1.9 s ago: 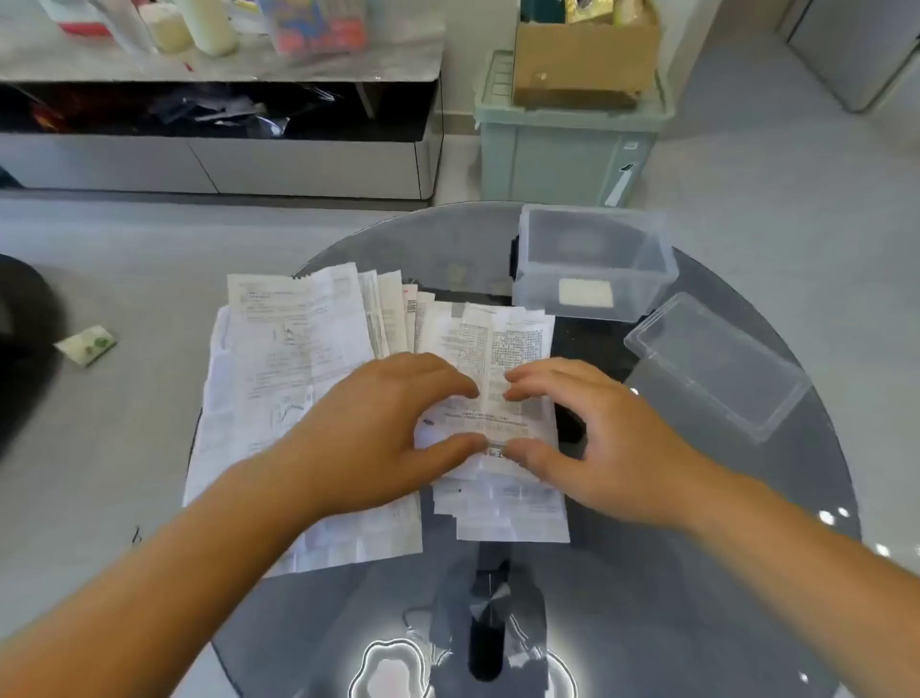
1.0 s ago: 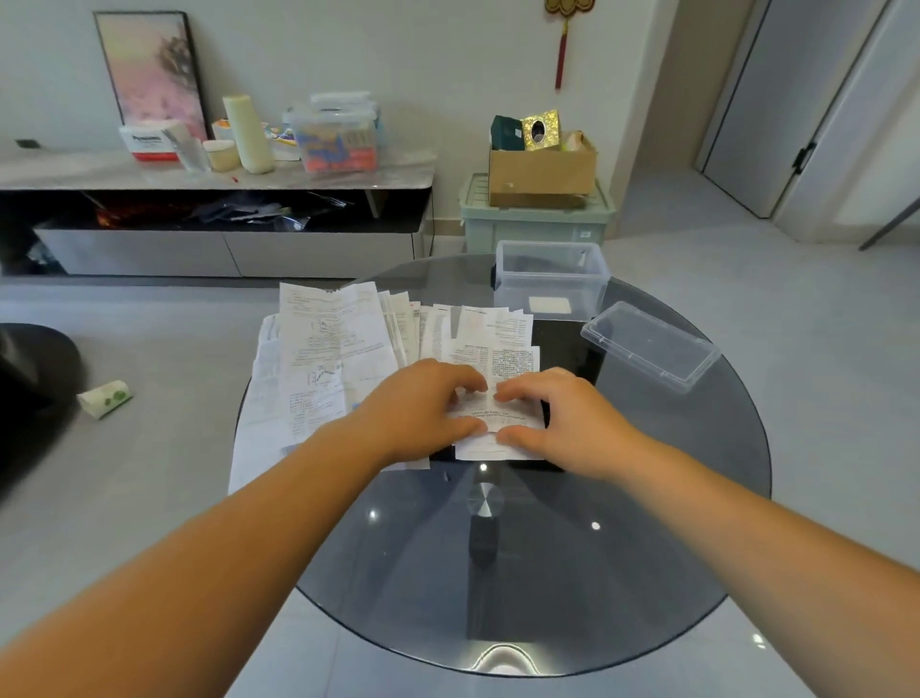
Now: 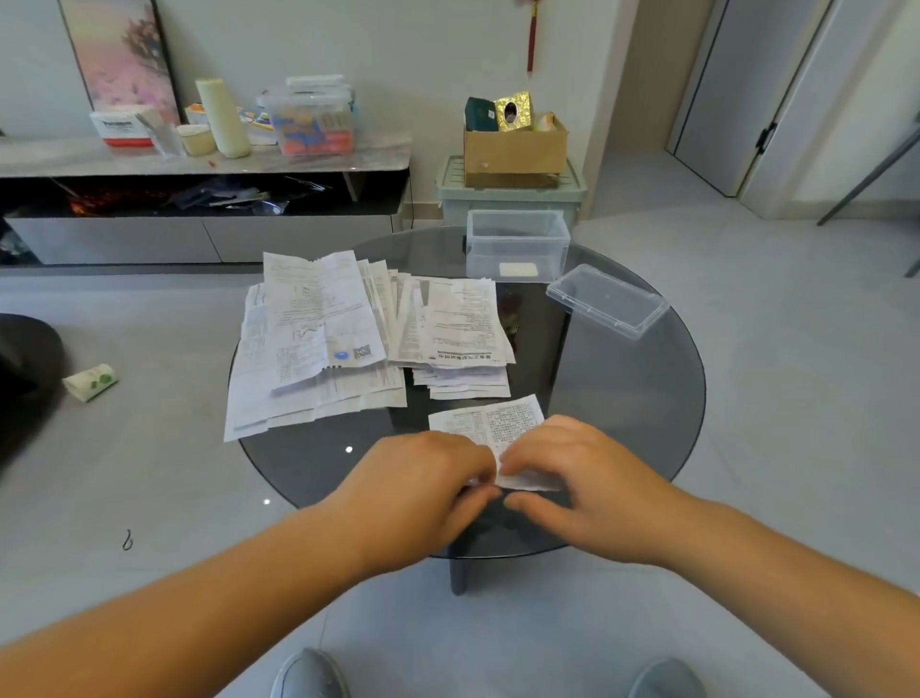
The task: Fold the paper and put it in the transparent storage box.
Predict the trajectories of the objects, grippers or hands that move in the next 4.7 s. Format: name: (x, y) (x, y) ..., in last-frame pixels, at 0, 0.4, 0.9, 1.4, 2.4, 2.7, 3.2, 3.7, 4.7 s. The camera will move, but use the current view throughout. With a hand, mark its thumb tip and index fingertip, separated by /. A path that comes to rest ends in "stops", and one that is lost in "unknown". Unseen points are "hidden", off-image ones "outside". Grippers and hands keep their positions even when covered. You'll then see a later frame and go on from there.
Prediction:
small white printed leaflet: (492, 439) (502, 429) (497, 430) (496, 434) (526, 415) (528, 415) (489, 429) (492, 432) (548, 337)
left hand: (499, 481)/(491, 481) (490, 428)/(461, 420) (493, 447)/(486, 399) (473, 453)/(482, 408) (524, 401)/(511, 377) (496, 416)/(485, 408) (495, 438)/(489, 413) (470, 435)/(488, 415) (475, 361)/(470, 336)
right hand: (502, 496)/(497, 478) (517, 417)/(523, 427) (497, 432)/(510, 387) (517, 440)/(521, 404) (514, 403)/(511, 376) (513, 411)/(517, 381) (492, 436)/(497, 416) (523, 443)/(519, 403) (550, 363)/(543, 342)

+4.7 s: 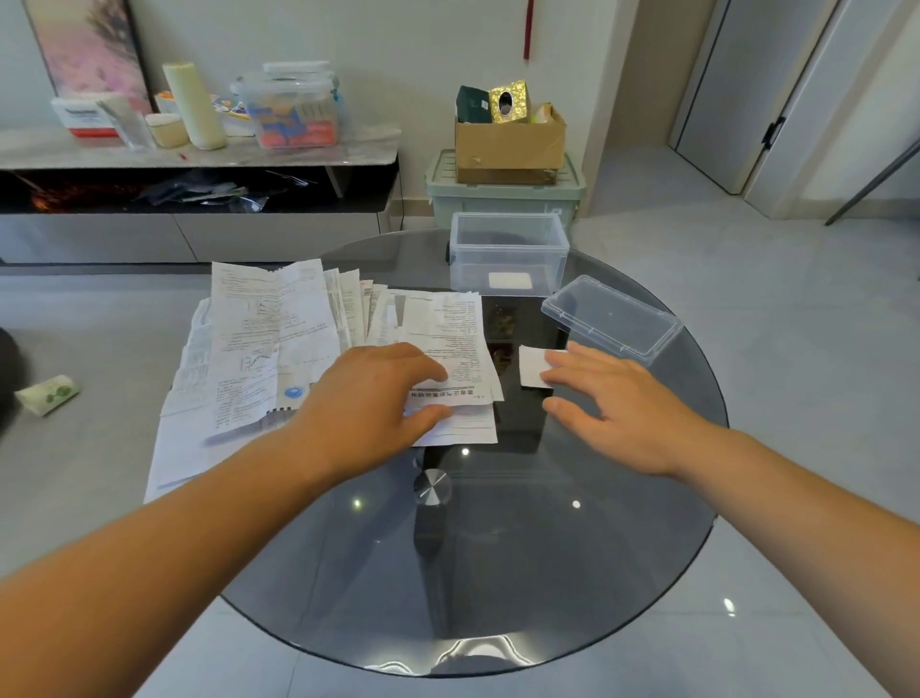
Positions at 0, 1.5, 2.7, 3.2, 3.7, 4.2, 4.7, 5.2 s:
white printed leaflet with bold heading: (443, 350) (469, 523) (467, 512) (471, 518) (474, 523) (490, 508) (475, 494) (474, 494)
left hand: (455, 401)/(450, 368) (465, 615)/(467, 558) (460, 514)/(453, 456) (470, 541)/(461, 462) (475, 558)/(462, 466) (487, 465)/(486, 422) (445, 508)/(450, 509) (458, 480)/(432, 488)
right hand: (546, 401)/(537, 372) (505, 587)/(500, 583) (493, 530)/(489, 461) (483, 488)/(499, 438) (471, 511)/(486, 441) (494, 469)/(497, 402) (509, 522)/(505, 519) (490, 495)/(495, 452)

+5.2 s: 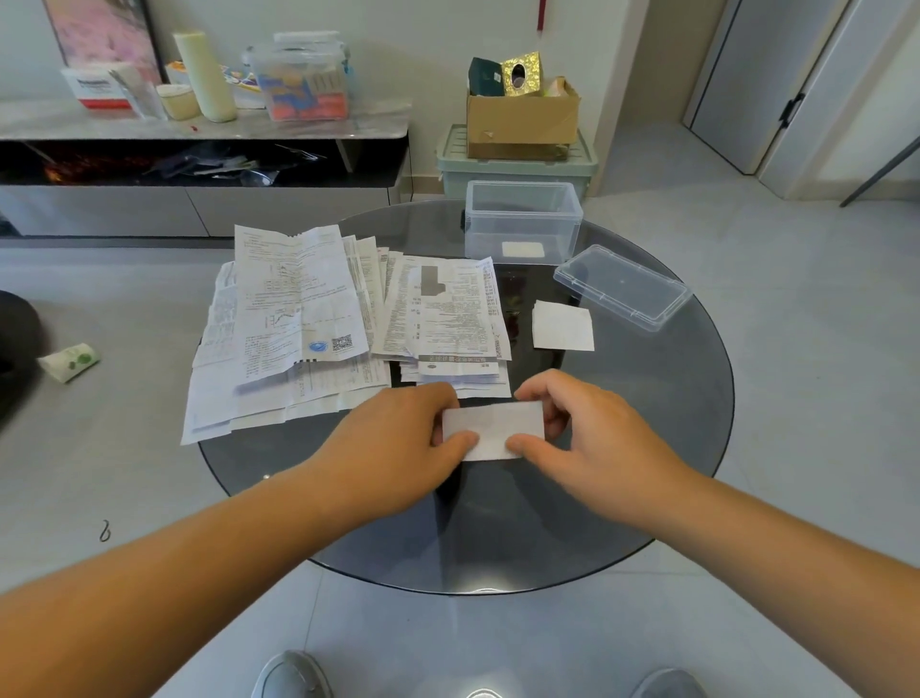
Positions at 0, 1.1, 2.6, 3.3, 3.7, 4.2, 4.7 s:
white printed leaflet with bold heading: (493, 432) (498, 440) (566, 321) stops
white printed leaflet with grey patch: (456, 315) (456, 315) (456, 315) (456, 315) (448, 326) (453, 338) (449, 344)
left hand: (475, 427)/(451, 433) (457, 442)/(486, 406) (546, 304)/(540, 297) (446, 320)/(429, 306) (437, 371)/(438, 333) (449, 376)/(451, 333) (443, 358)/(439, 358)
right hand: (506, 440)/(511, 401) (528, 435)/(521, 393) (568, 318)/(586, 299) (517, 325)/(522, 320) (464, 375)/(463, 338) (460, 382)/(458, 339) (445, 377)/(452, 358)

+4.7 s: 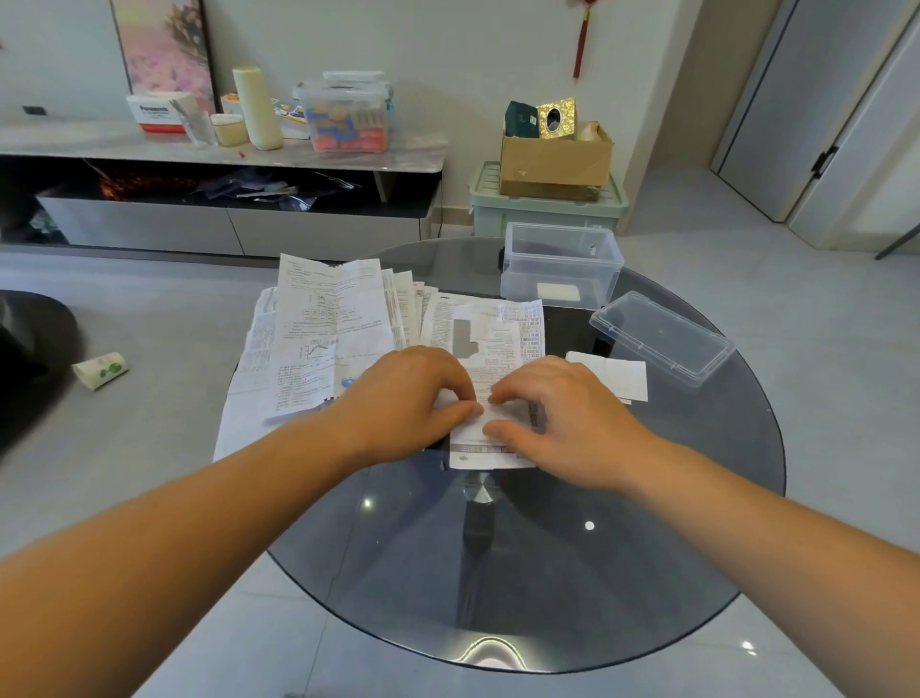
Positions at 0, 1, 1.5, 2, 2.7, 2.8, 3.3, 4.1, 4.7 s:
white printed leaflet with grey patch: (489, 391) (534, 553) (544, 533) (530, 494) (530, 518) (530, 522) (531, 519) (532, 482) (535, 515)
left hand: (479, 403)/(474, 402) outside/(523, 577) (511, 542)/(512, 538) (522, 504)/(502, 435) (524, 541)/(520, 478) (519, 555)/(520, 479) (529, 570)/(520, 481) (522, 467)/(531, 443) (528, 519)/(509, 503)
right hand: (481, 425)/(487, 403) (540, 680)/(526, 570) (544, 587)/(540, 535) (533, 494)/(572, 404) (553, 539)/(541, 469) (554, 545)/(537, 474) (544, 476)/(556, 434) (555, 483)/(532, 430) (552, 514)/(555, 516)

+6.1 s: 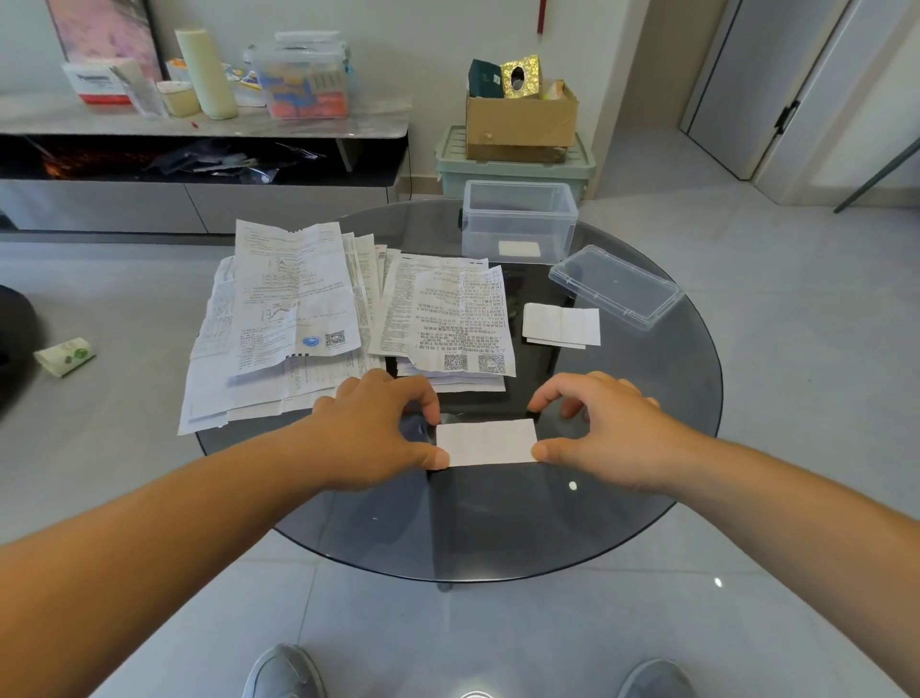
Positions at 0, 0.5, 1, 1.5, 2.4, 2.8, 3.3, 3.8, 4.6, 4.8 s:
white printed leaflet with grey patch: (487, 442) (487, 436) (519, 401) (563, 313) stops
white leaflet with two QR codes: (461, 321) (461, 321) (461, 321) (461, 321) (461, 321) (460, 314) (455, 321) (445, 434) (467, 409) (465, 413)
left hand: (453, 457)/(436, 423) (496, 452)/(468, 416) (506, 403)/(495, 382) (540, 309)/(542, 303) (495, 283)/(484, 281) (446, 384)/(440, 343) (427, 363)/(423, 365) (441, 520)/(443, 451) (448, 417)/(429, 399) (462, 438)/(429, 368)
right hand: (523, 447)/(526, 414) (493, 450)/(499, 410) (524, 400)/(523, 376) (573, 302)/(574, 303) (556, 289)/(562, 270) (485, 388)/(489, 352) (483, 385)/(486, 358) (500, 538)/(479, 458) (485, 417)/(494, 385) (475, 428)/(517, 346)

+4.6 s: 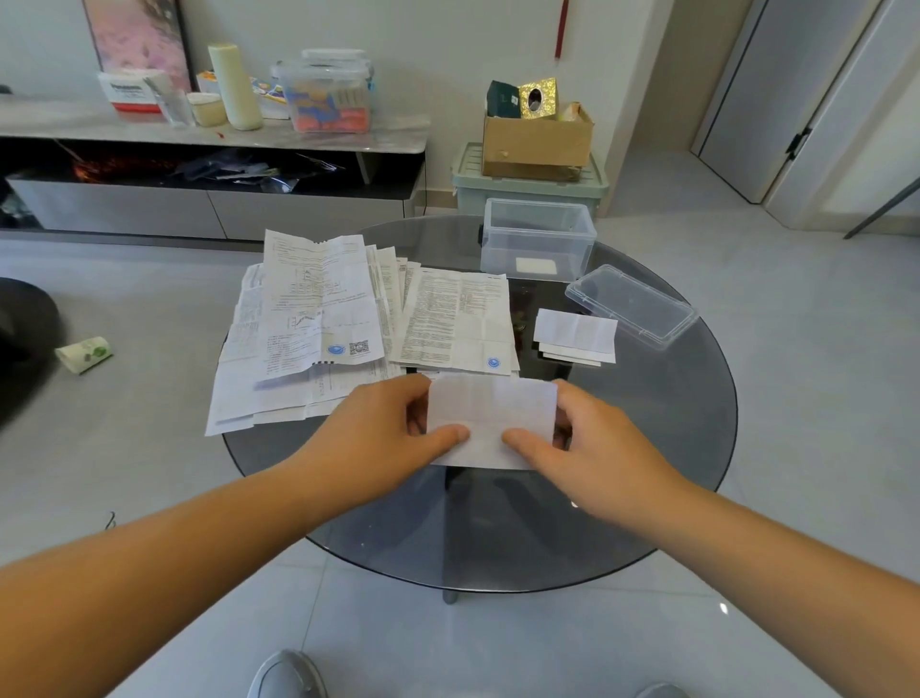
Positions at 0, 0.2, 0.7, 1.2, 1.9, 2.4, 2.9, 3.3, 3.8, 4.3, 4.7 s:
white leaflet with two QR codes: (490, 422) (487, 423) (486, 428) (495, 431) (509, 458) (480, 473) (496, 479) (496, 449) stops
left hand: (469, 428)/(450, 410) (482, 450)/(450, 380) (473, 444)/(467, 387) (459, 447)/(468, 393) (493, 430)/(493, 386) (467, 447)/(472, 396) (486, 539)/(473, 492) (493, 463)/(473, 442) (495, 466)/(479, 428) (464, 472)/(475, 434) (477, 480)/(480, 433)
right hand: (506, 430)/(515, 399) (494, 440)/(536, 361) (503, 450)/(513, 398) (510, 418)/(541, 397) (513, 416)/(513, 425) (505, 509)/(505, 488) (502, 540)/(504, 479) (503, 447)/(516, 453) (491, 464)/(496, 412) (511, 463)/(505, 409) (484, 475)/(513, 432)

